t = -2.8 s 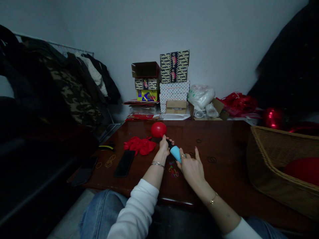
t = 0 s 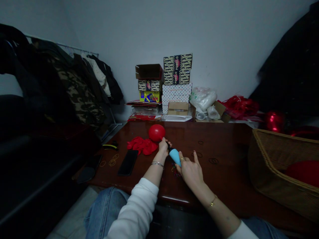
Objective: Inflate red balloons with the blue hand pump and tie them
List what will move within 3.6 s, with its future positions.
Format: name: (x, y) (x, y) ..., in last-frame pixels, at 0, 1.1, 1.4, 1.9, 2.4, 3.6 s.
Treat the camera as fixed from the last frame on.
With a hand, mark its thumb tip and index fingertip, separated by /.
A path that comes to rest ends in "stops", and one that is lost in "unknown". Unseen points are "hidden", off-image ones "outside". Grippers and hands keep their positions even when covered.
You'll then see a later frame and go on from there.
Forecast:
inflated red balloon: (157, 133) (157, 130) (155, 129) (152, 128) (155, 130) (155, 130)
left hand: (165, 137)/(167, 141) (165, 135)/(167, 138) (162, 133)/(164, 136) (159, 133)/(161, 135) (164, 136)/(165, 138) (163, 136)/(165, 138)
right hand: (178, 163)/(180, 152) (176, 159)/(180, 149) (176, 162)/(179, 151) (182, 169)/(184, 156) (174, 160)/(177, 149) (175, 160)/(178, 150)

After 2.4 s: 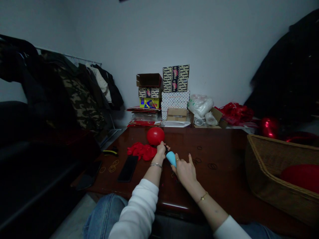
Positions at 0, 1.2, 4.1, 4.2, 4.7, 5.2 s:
blue hand pump: (172, 159) (172, 159) (178, 169) (180, 170) (179, 166) (177, 165)
right hand: (174, 165)/(177, 154) (175, 165)/(177, 155) (181, 176)/(184, 164) (184, 179)/(186, 167) (181, 173)/(184, 161) (180, 173)/(182, 161)

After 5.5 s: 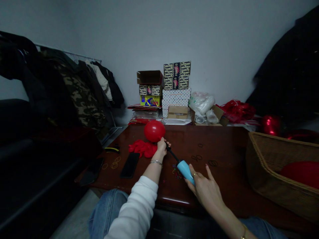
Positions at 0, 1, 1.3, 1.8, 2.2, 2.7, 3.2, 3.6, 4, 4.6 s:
blue hand pump: (183, 168) (179, 164) (184, 171) (179, 163) (177, 162) (185, 171) (178, 161) (180, 167) (185, 173) (175, 161)
right hand: (188, 177)/(189, 165) (181, 170)/(184, 159) (190, 181)/(192, 168) (181, 169)/(184, 159) (178, 168)/(182, 158) (190, 181)/(192, 169) (179, 166)/(183, 156) (183, 175)/(186, 163) (191, 184)/(192, 171) (176, 166)/(180, 156)

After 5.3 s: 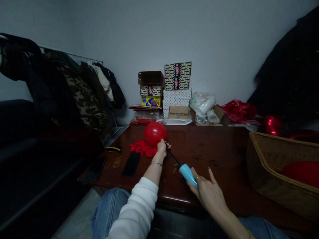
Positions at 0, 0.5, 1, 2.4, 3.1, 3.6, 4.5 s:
blue hand pump: (185, 171) (178, 159) (183, 167) (184, 169) (183, 167) (182, 166) (179, 161)
right hand: (190, 180)/(191, 168) (179, 165)/(183, 155) (186, 174)/(189, 163) (188, 177)/(190, 166) (185, 173)/(188, 162) (184, 172)/(188, 162) (180, 166)/(184, 156)

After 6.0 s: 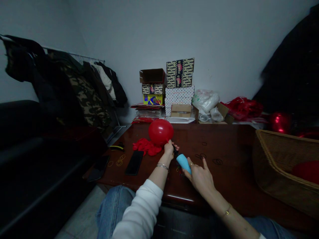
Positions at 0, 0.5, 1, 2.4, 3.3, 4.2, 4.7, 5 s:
inflated red balloon: (161, 132) (162, 132) hidden (160, 133) (165, 135) (173, 134) (179, 146) (176, 151)
blue hand pump: (183, 163) (184, 162) (184, 162) (202, 173) (220, 165) (219, 175) stops
right hand: (185, 169)/(189, 158) (184, 167)/(188, 157) (184, 168)/(187, 155) (204, 178)/(206, 166) (218, 169)/(225, 160) (174, 157)/(177, 140) stops

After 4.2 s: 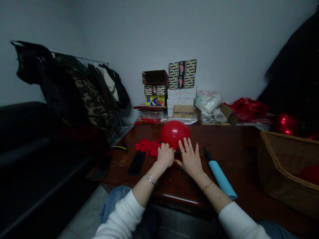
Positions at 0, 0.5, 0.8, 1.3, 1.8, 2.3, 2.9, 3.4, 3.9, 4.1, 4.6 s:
inflated red balloon: (175, 135) (182, 147) (179, 152) (172, 146) (176, 147) (176, 147) (174, 151) (173, 152) (170, 156) (171, 156) (169, 155)
left hand: (177, 150)/(174, 154) (179, 148)/(176, 150) (177, 148)/(183, 144) (172, 140)/(173, 133) (174, 148)/(173, 141) (172, 147)/(173, 140) (172, 147)/(170, 141) (172, 154)/(178, 146) (171, 145)/(171, 139) (172, 147)/(171, 141) (173, 150)/(177, 143)
right hand: (177, 158)/(179, 141) (179, 156)/(181, 140) (179, 159)/(181, 139) (182, 153)/(180, 140) (172, 155)/(179, 139) (181, 155)/(182, 142) (169, 159)/(178, 142) (174, 161)/(176, 139) (173, 162)/(176, 142) (167, 161)/(175, 141) (170, 162)/(178, 139)

